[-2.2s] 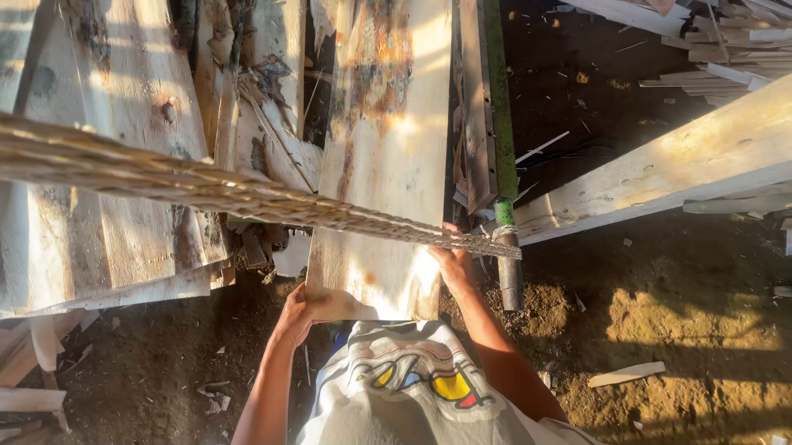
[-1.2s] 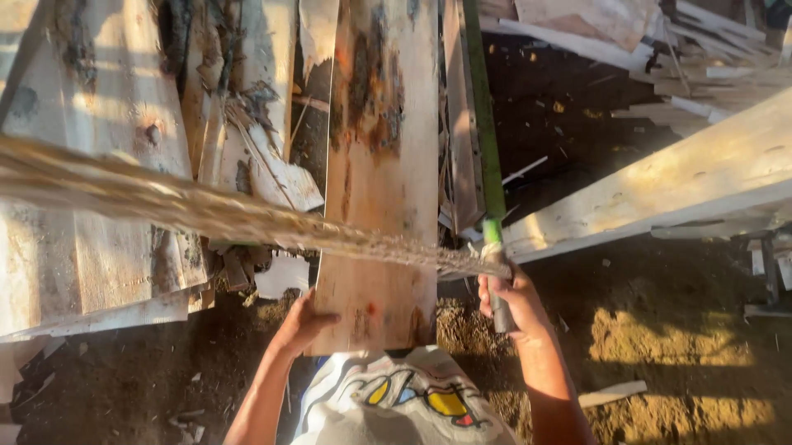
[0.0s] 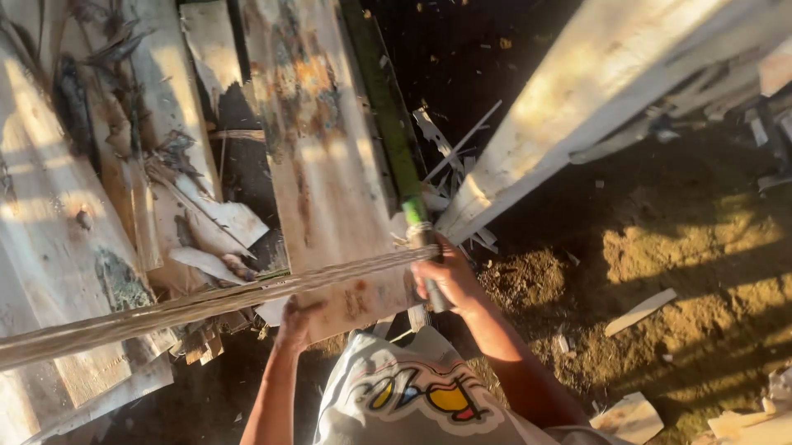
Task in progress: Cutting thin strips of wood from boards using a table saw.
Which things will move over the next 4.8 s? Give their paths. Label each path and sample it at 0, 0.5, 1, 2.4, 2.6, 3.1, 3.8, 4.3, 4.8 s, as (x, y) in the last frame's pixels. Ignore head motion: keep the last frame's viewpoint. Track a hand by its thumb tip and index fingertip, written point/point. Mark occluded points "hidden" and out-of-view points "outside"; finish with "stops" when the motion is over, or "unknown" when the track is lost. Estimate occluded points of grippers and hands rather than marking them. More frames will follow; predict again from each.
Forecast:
wide stained wood veneer sheet: (324, 155) (313, 143) (322, 144) (328, 165) (321, 179) (315, 171) (314, 137) (311, 135) (321, 142)
green cutter blade lever: (394, 130) (387, 118) (394, 122) (398, 151) (383, 157) (377, 150) (387, 149) stops
left hand: (326, 306)/(316, 291) (317, 293)/(307, 273) (311, 286)/(306, 273) (315, 311)/(309, 299) (319, 314)/(312, 302) (314, 290)/(305, 276) (309, 249)/(302, 243) (308, 238)/(302, 231) (312, 243)/(306, 234)
right hand: (413, 269)/(411, 244) (408, 267)/(407, 234) (416, 264)/(415, 238) (418, 277)/(417, 250) (419, 281)/(417, 255) (408, 276)/(408, 256) (413, 284)/(422, 263) (408, 274)/(423, 243) (411, 269)/(423, 240)

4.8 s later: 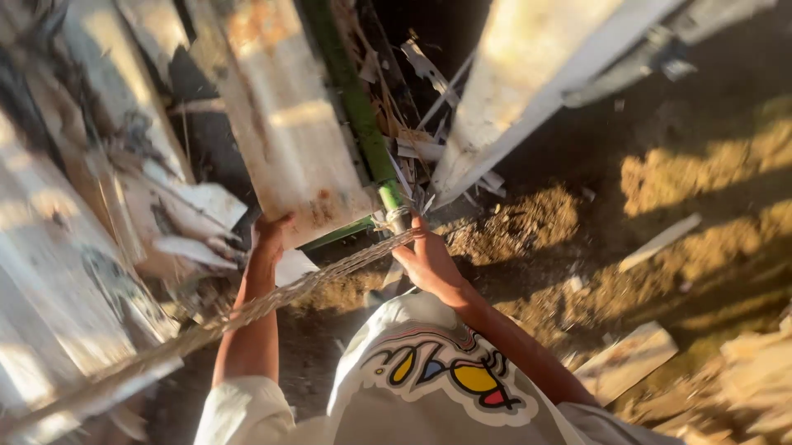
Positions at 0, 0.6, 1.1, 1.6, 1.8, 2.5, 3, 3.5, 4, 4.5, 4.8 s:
wide stained wood veneer sheet: (287, 99) (314, 116) (296, 127) (286, 124) (293, 118) (276, 86) (276, 80) (273, 57) (260, 55) (251, 65) (171, 112)
green cutter blade lever: (356, 111) (372, 111) (355, 119) (337, 87) stops
long narrow wood strip: hidden hidden hidden hidden hidden hidden hidden (407, 113) (395, 112) (393, 87) (360, 30)
left hand: (292, 214)/(285, 204) (308, 203)/(302, 199) (299, 209)/(264, 198) (315, 170)/(283, 163) (320, 170)/(287, 163) (314, 173)/(282, 167) (310, 190)/(254, 197) (304, 195)/(282, 205) (318, 195)/(284, 204) (271, 183)/(275, 181) (189, 250)/(191, 244)
right hand: (393, 244)/(405, 209) (419, 239)/(429, 229) (395, 235)/(404, 223) (409, 220)/(405, 215) (410, 222)/(407, 229) (365, 185)/(355, 191) (410, 199)/(401, 206) (441, 190)/(450, 195) (449, 213)/(440, 209) (438, 216)/(434, 216) (420, 208)/(418, 201)

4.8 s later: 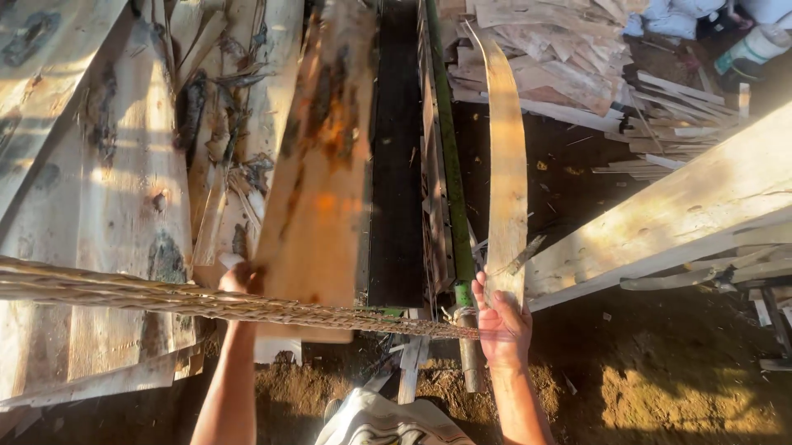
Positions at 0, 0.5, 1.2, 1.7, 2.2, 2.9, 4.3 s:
wide stained wood veneer sheet: (322, 161) (304, 196) stops
green cutter blade lever: (449, 185) (449, 185) (449, 185) (449, 185) (449, 185) (449, 185) (471, 234)
long narrow wood strip: (506, 167) (411, 169) (371, 197) (351, 203) (342, 231) (240, 275) (319, 243)
left hand: (269, 261)/(269, 258) (419, 205)/(434, 205) (386, 283)/(387, 280) (345, 300)/(345, 296) (236, 398)/(247, 369) (127, 356)/(144, 346) (322, 243)/(315, 241)
right hand: (498, 296)/(499, 291) (435, 286)/(428, 280) (410, 324)/(416, 300) (381, 326)/(382, 321) (331, 254)/(322, 256) (322, 287)/(320, 277) (474, 359)/(480, 330)

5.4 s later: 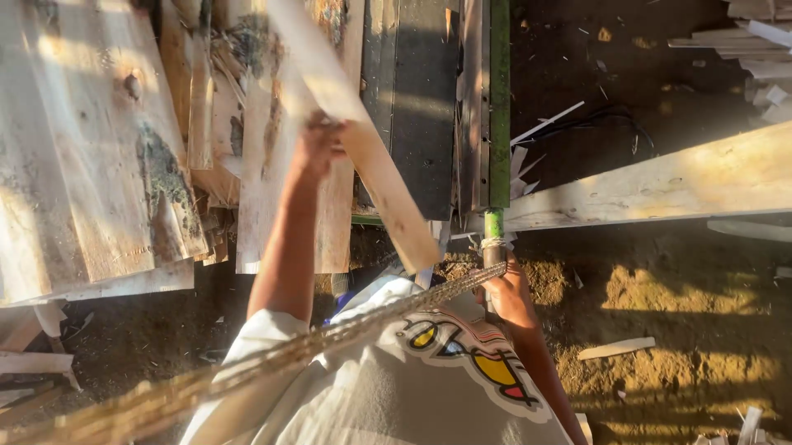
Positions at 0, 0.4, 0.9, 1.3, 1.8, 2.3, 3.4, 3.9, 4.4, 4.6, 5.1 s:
green cutter blade lever: (489, 130) (488, 111) (485, 112) (490, 113) (486, 118) (486, 135) (488, 153) (477, 136) (492, 130) (473, 141) (471, 126)
long narrow wood strip: (346, 117) (379, 115) (343, 114) (271, 112) (252, 122) (244, 117) (255, 167) (254, 133) (273, 126) (265, 128) (235, 132)
left hand: (347, 124)/(343, 115) (397, 250)/(392, 247) (326, 206)/(322, 185) (241, 200)/(265, 183) (274, 100)/(278, 107) (196, 137)/(213, 109) (220, 155)/(233, 128) (274, 128)/(265, 125) (287, 121)/(278, 120) (290, 121)/(285, 120) (285, 131)/(279, 130)
right hand: (478, 272)/(481, 256) (481, 266)/(480, 249) (477, 268)/(479, 247) (474, 262)/(481, 247) (475, 268)/(486, 248) (472, 265)/(482, 252) (465, 213)/(463, 212) (514, 234)/(474, 216) (494, 280)/(508, 240) (468, 278)/(478, 261) (468, 267)/(475, 256)

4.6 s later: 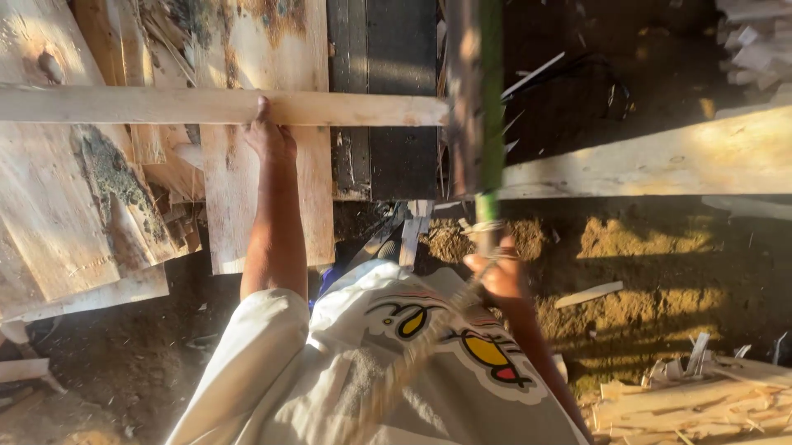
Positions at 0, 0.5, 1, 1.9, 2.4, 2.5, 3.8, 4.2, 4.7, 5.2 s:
wide stained wood veneer sheet: (266, 77) (266, 77) (266, 77) (266, 77) (266, 77) (266, 77) (186, 63) (177, 59) (169, 77) (285, 88)
green cutter blade lever: (479, 117) (477, 98) (507, 32) stops
long narrow wood strip: (229, 106) (193, 113) (214, 147) outside hidden hidden hidden hidden hidden hidden
left hand: (258, 96)/(251, 95) (254, 109)/(245, 107) (271, 157)/(264, 152) outside (19, 376)/(30, 358) (30, 351)/(38, 335) (234, 214)/(231, 196) (234, 199)/(234, 205) (289, 214)/(314, 203) (291, 174)/(301, 162)
right hand: (470, 260)/(479, 242) (468, 248)/(473, 235) (422, 232)/(432, 205) (66, 393)/(71, 361) (147, 366)/(132, 352) (168, 333)/(154, 316) (339, 217)/(363, 190) (321, 228)/(327, 207) (277, 263)/(283, 236) (303, 258)/(315, 213)

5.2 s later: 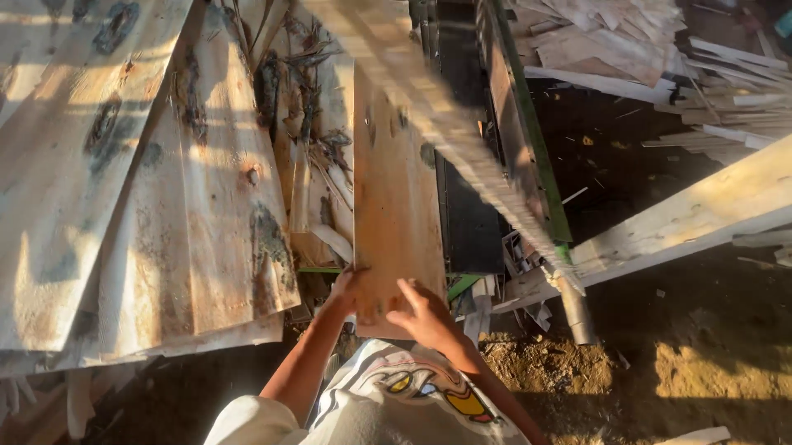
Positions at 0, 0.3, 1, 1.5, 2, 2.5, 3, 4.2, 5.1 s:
wide stained wood veneer sheet: (396, 179) (404, 168) (420, 172) (450, 152) (453, 167) (443, 175) (453, 163) (452, 176) (476, 188)
left hand: (370, 264)/(377, 257) (373, 267)/(372, 255) (396, 267)/(391, 251) (461, 248)/(451, 212) (419, 281)/(390, 268) (404, 293)/(397, 288) (420, 279)/(400, 270) (404, 266)/(407, 257) (434, 321)/(423, 289)
right hand: (383, 314)/(395, 278) (440, 303)/(463, 274) (451, 318)/(453, 291) (430, 310)/(418, 297) (489, 292)/(464, 289) (469, 300)/(460, 298) (463, 292)/(464, 291) (534, 299)/(519, 293) (552, 291)/(550, 270)

